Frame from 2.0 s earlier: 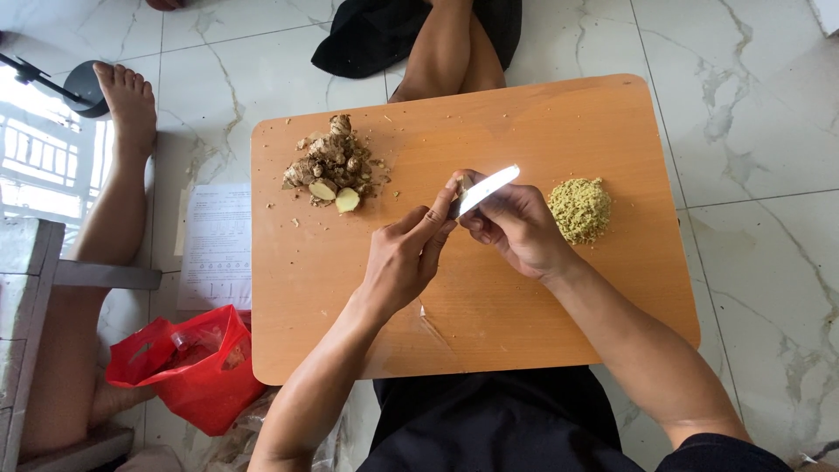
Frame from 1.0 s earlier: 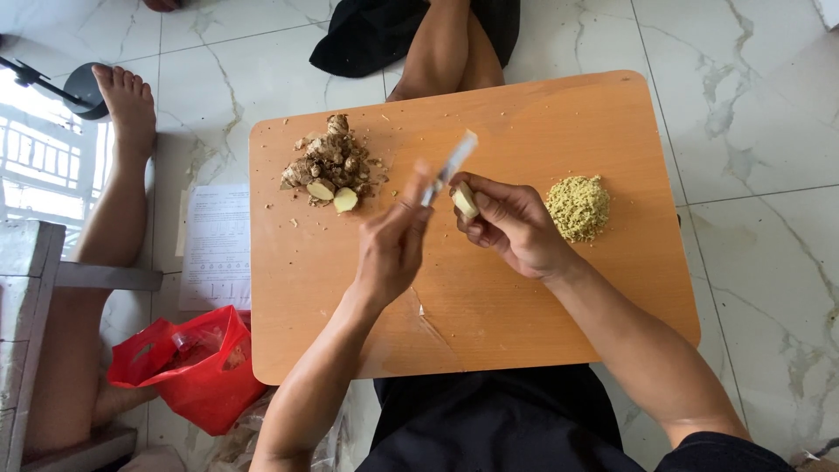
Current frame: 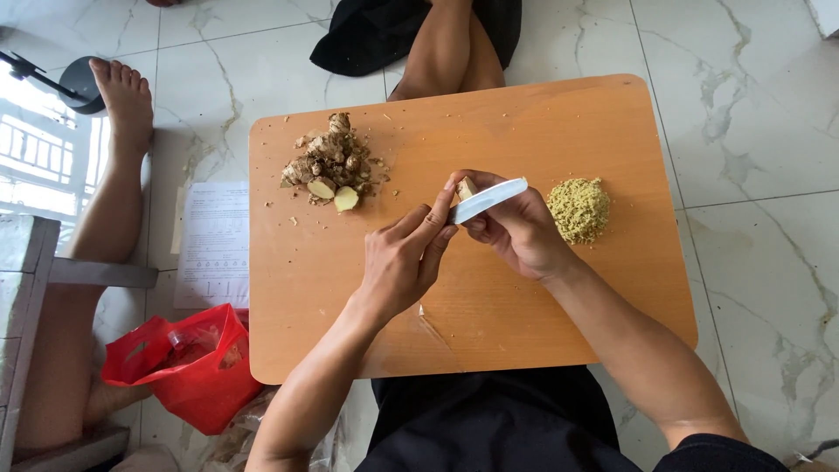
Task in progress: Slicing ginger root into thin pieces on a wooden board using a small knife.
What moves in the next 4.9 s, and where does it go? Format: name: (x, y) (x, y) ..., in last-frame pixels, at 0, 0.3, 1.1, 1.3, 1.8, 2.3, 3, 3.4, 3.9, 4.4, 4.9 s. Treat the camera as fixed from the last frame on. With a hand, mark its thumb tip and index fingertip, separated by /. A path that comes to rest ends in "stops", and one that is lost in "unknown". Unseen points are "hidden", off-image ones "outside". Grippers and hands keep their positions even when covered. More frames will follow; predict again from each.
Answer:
small knife with yellow handle: (465, 210) (465, 208) (463, 206) (461, 205) (408, 206) (365, 207) (333, 182) (314, 167) (453, 214) (464, 212) (467, 208)
thick round piece of ginger: (467, 191) (466, 192) (467, 197) (467, 202) (469, 201) (476, 191) (533, 148) (485, 175) (465, 194) stops
left hand: (451, 225)/(459, 182) (447, 224)/(457, 185) (449, 224)/(457, 185) (449, 224)/(455, 187) (383, 188)/(364, 149) (401, 196)/(355, 151) (381, 204)/(383, 176) (314, 175)/(317, 158) (446, 224)/(442, 172) (448, 225)/(463, 190) (448, 221)/(461, 191)
right hand: (488, 199)/(458, 176) (487, 199)/(458, 177) (485, 205)/(459, 185) (484, 204)/(458, 187) (487, 196)/(458, 177) (493, 183)/(466, 165) (549, 146)/(527, 121) (503, 170)/(480, 145) (483, 196)/(469, 173) (483, 198)/(470, 175) (480, 202)/(468, 180)

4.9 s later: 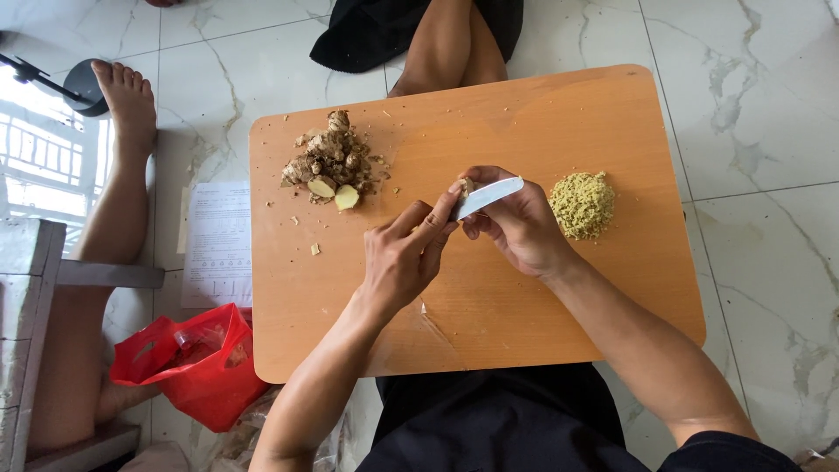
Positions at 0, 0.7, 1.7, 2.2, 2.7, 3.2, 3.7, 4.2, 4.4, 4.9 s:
small knife with yellow handle: (465, 206) (466, 208) (467, 214) (466, 212) (465, 208) (342, 197) (370, 159) (461, 210) stops
thick round piece of ginger: (467, 189) (471, 193) (475, 196) (472, 199) (469, 209) (470, 207) (468, 192) stops
left hand: (447, 220)/(458, 188) (446, 223)/(461, 194) (451, 231)/(466, 200) (452, 231)/(461, 202) (450, 225)/(460, 198) (346, 167)/(325, 129) (369, 174)/(366, 139) (446, 226)/(459, 186) stops

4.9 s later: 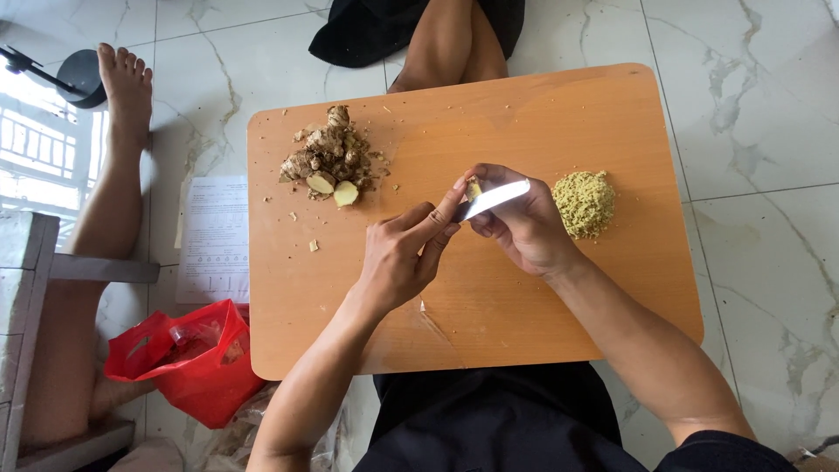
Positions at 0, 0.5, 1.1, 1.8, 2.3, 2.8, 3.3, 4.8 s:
small knife with yellow handle: (471, 208) (471, 206) (470, 204) (467, 200) (463, 204) (466, 200) (383, 173) (465, 199)
left hand: (450, 221)/(465, 185) (452, 219)/(463, 187) (452, 218)/(464, 184) (452, 215)/(460, 183) (450, 218)/(454, 174) (450, 215)/(462, 181) (387, 181)/(364, 129) (454, 214)/(464, 172)
right hand: (488, 200)/(474, 175) (484, 201)/(474, 177) (486, 199)/(476, 176) (482, 195)/(474, 189) (486, 190)/(473, 176) stops

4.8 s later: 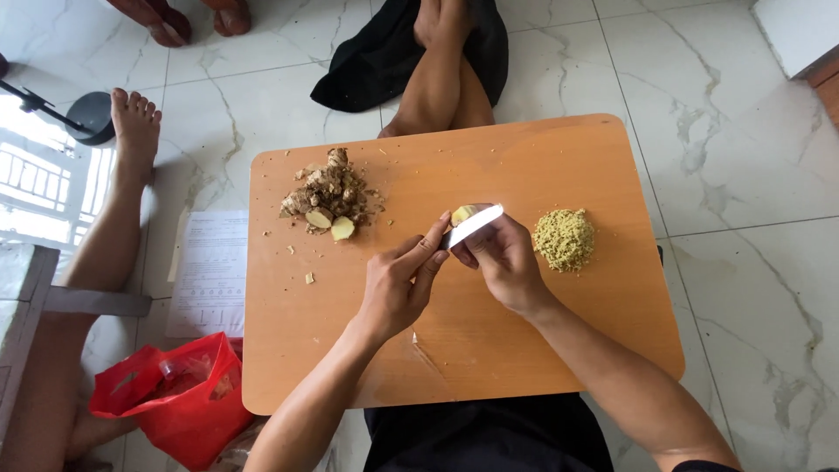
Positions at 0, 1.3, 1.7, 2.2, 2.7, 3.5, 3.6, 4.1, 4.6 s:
small knife with yellow handle: (454, 237) (341, 212) (417, 217) (454, 229) stops
left hand: (443, 251)/(452, 214) (329, 199)/(329, 180) (416, 235)/(411, 214) (444, 254)/(447, 210) stops
right hand: (468, 228)/(458, 229) (463, 217)/(463, 189) (472, 215)/(462, 200) stops

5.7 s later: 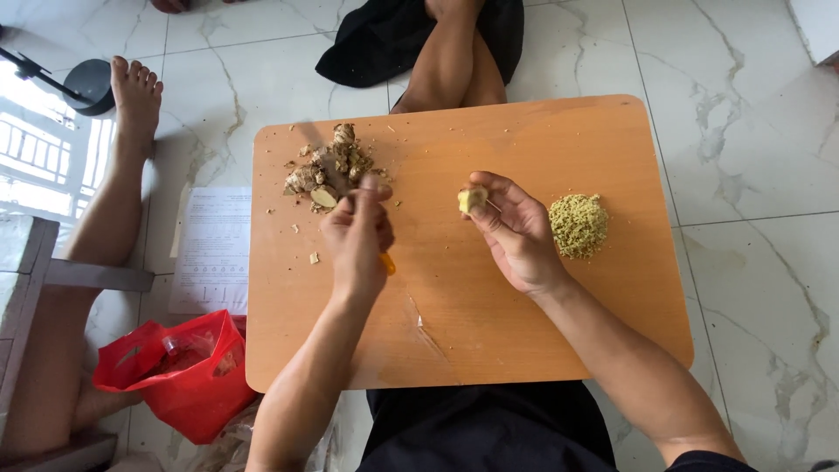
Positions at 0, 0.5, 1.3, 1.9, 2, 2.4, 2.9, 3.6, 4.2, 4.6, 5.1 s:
small knife with yellow handle: (359, 214) (397, 214) (466, 213) (472, 213) (471, 214) (468, 218) (468, 209) (467, 214) stops
left hand: (366, 180)/(385, 198) (377, 185)/(372, 145) (452, 227)/(466, 191) (454, 229)/(472, 196) (455, 230)/(472, 198) (453, 232)/(469, 196) (449, 229)/(467, 197) (334, 174)/(326, 148) (454, 232)/(465, 193) stops
right hand: (472, 207)/(474, 169) (481, 197)/(478, 164) (485, 202)/(471, 174) (485, 208)/(474, 188) (485, 208)/(473, 188) (488, 209)/(473, 185) (490, 204)/(471, 179) (485, 199)/(472, 166) (482, 207)/(465, 178) (484, 213)/(464, 184) (486, 213)/(465, 188)

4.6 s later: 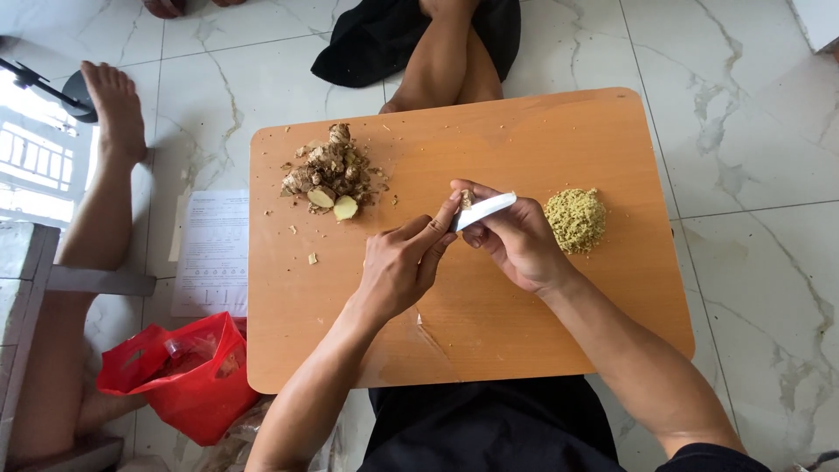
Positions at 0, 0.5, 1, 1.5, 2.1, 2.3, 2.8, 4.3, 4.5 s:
small knife with yellow handle: (463, 219) (462, 220) (462, 214) (412, 218) (366, 222) (396, 222) hidden (430, 328) (452, 333)
thick round piece of ginger: (467, 202) (468, 205) (468, 211) (468, 209) (475, 192) (479, 187) (485, 182) (481, 279) (483, 281)
left hand: (448, 232)/(462, 196) (447, 233)/(463, 198) (445, 231)/(462, 200) (360, 187)/(335, 142) (392, 211)/(360, 174) (401, 245)/(389, 202) (372, 198)/(369, 172) (431, 334)/(417, 295) (458, 339)/(448, 323)
right hand: (481, 213)/(460, 184) (482, 213)/(461, 189) (484, 217)/(462, 190) (480, 209)/(462, 180) (474, 206)/(472, 163) (477, 201)/(476, 161) (481, 195)/(484, 157) (485, 301)/(484, 273) (506, 270)/(505, 259)

